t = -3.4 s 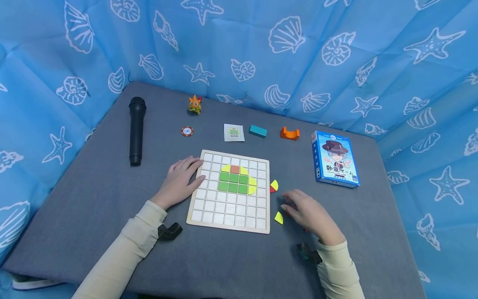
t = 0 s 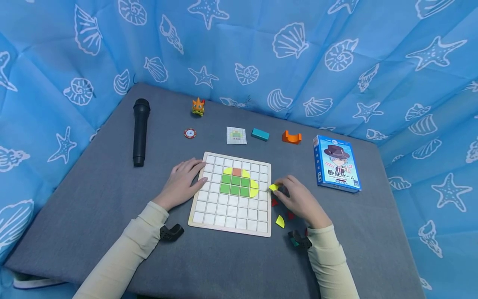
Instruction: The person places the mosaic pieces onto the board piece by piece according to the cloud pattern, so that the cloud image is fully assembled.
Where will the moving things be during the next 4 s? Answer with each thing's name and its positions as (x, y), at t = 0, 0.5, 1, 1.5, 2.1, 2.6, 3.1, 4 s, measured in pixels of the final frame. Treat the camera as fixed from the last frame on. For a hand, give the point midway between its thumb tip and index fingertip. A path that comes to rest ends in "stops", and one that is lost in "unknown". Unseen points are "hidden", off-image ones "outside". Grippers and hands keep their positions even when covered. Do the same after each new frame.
yellow quarter-circle tile: (273, 188) (250, 182) (224, 177) (216, 177) stops
right hand: (278, 189) (256, 183) (230, 180) (221, 178) (221, 179) (224, 180) (248, 181) (294, 213)

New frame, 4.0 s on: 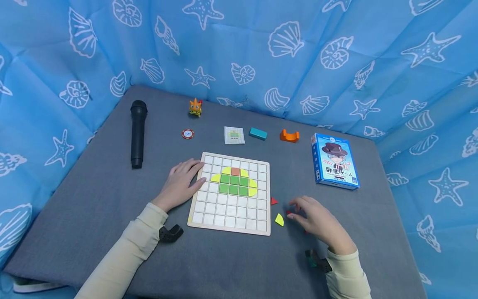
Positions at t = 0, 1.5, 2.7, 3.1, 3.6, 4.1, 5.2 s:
yellow quarter-circle tile: (279, 219) (278, 214) (243, 191) (226, 190) (225, 189) (218, 189) (214, 187)
right hand: (293, 211) (283, 215) (249, 194) (231, 193) (230, 192) (223, 190) (217, 189)

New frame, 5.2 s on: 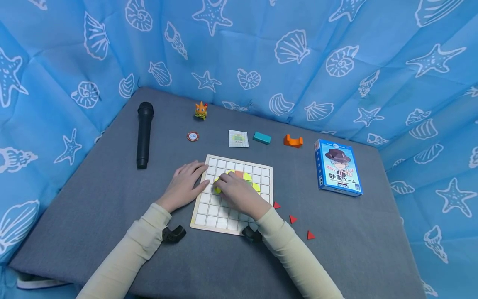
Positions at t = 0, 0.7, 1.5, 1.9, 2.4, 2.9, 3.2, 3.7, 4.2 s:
red triangle tile: (311, 236) (311, 236) (311, 236) (311, 236) (311, 233) (307, 229) (294, 219) (254, 205) (235, 199)
right hand: (221, 191) (221, 189) (280, 194) (303, 211) (315, 235) (310, 230) (297, 221) (257, 207) (237, 203)

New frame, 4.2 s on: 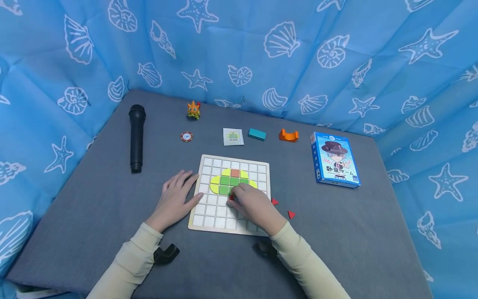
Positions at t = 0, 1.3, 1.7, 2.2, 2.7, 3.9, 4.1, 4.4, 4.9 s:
red triangle tile: (232, 199) (222, 202) stops
red triangle tile: (275, 202) (275, 202) (275, 202) (274, 201) (274, 201) (273, 195) (267, 194) (259, 194) (245, 198)
right hand: (234, 202) (224, 207) (229, 205) (271, 197) (277, 203) (276, 197) (271, 196) (263, 196) (247, 201)

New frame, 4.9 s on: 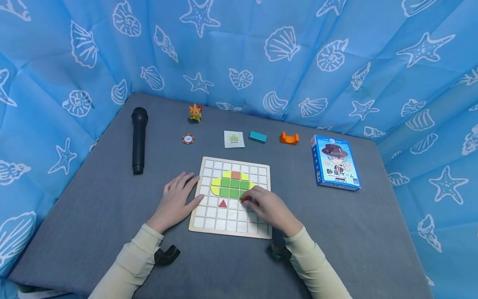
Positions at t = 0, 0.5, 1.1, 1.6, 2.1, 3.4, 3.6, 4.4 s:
red triangle tile: (246, 199) (235, 203) stops
right hand: (248, 202) (238, 204) (236, 204) (236, 205) (238, 204) (295, 216) stops

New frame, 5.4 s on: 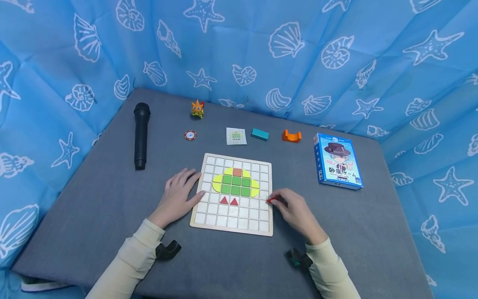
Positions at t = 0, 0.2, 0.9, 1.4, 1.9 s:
red triangle tile: (270, 200) (264, 198) (246, 201) (244, 203) (243, 204)
right hand: (276, 199) (269, 199) (250, 201) stops

